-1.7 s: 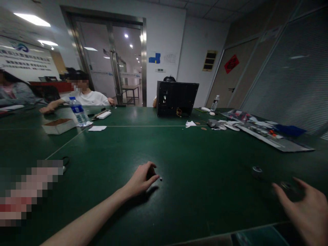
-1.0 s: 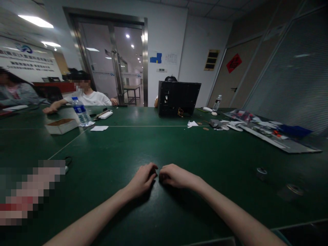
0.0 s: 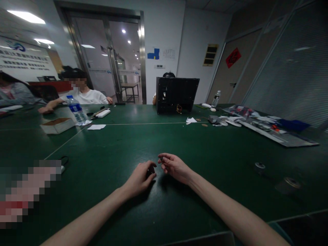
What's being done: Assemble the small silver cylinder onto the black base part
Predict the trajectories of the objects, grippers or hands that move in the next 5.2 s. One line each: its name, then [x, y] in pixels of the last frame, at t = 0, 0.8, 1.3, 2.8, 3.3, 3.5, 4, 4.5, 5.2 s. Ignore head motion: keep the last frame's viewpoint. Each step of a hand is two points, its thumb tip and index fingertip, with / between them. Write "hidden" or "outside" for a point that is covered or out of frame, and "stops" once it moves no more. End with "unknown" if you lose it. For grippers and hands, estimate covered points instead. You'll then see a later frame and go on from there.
small silver cylinder: [258, 168] [258, 168] [258, 168] [258, 168] [258, 168] [258, 168] [258, 165] [207, 158] [157, 171]
right hand: [163, 159]/[160, 157] [163, 160]/[161, 160] [162, 166]/[161, 161] unknown

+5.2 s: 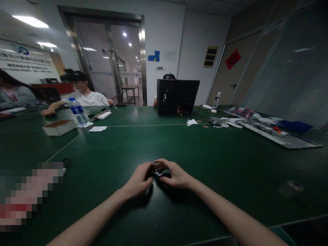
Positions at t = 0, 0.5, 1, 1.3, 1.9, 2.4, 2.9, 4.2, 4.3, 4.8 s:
left hand: [151, 179]/[157, 170] [157, 181]/[158, 174] [157, 182]/[158, 175] [157, 182]/[158, 174] [157, 182]/[157, 177] [156, 171]/[155, 169] [156, 168]/[156, 174] [158, 176]/[157, 170] stops
right hand: [162, 181]/[153, 164] [161, 182]/[159, 173] [160, 185]/[158, 174] [160, 185]/[158, 174] [161, 184]/[157, 176] [159, 187]/[153, 164] [158, 183]/[153, 167] [159, 181]/[154, 163] stops

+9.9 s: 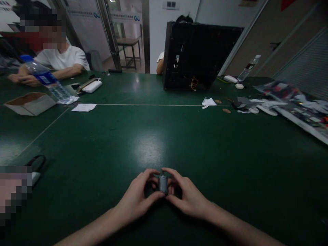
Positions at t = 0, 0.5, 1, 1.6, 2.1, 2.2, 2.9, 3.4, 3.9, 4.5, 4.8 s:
small silver cylinder: [163, 184] [163, 185] [162, 190] [160, 185] [159, 180] [159, 180] [162, 187] [164, 183] [162, 183] [161, 182] [162, 185]
left hand: [161, 194]/[161, 176] [159, 190]/[162, 184] [157, 187]/[160, 188] [153, 180]/[157, 177] [153, 183]/[157, 173] [155, 186]/[157, 173] [159, 193]/[160, 185] [159, 188]/[164, 180] [157, 188]/[161, 182] stops
right hand: [167, 198]/[161, 171] [163, 202]/[161, 180] [164, 196]/[162, 190] [164, 194]/[162, 191] [167, 187]/[163, 190] [167, 186]/[164, 190] [170, 187]/[172, 194] [168, 190]/[167, 178] [167, 191]/[163, 181] [168, 192]/[163, 179] [168, 193]/[163, 181]

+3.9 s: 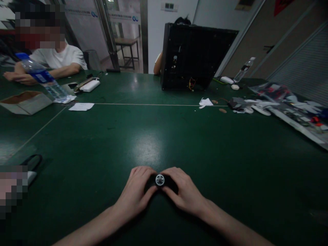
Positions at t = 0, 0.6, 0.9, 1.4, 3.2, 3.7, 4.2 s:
small silver cylinder: [160, 180] [159, 179] [160, 182] [160, 185] [193, 172] hidden hidden
left hand: [154, 185]/[159, 179] [155, 185]/[157, 177] [154, 187]/[157, 179] [155, 189]/[160, 181] [149, 186]/[154, 173] [153, 185]/[157, 174] [153, 186]/[157, 176]
right hand: [165, 188]/[160, 178] [166, 189]/[160, 176] [165, 190]/[160, 178] [164, 190]/[159, 185] [192, 175]/[191, 165] unknown

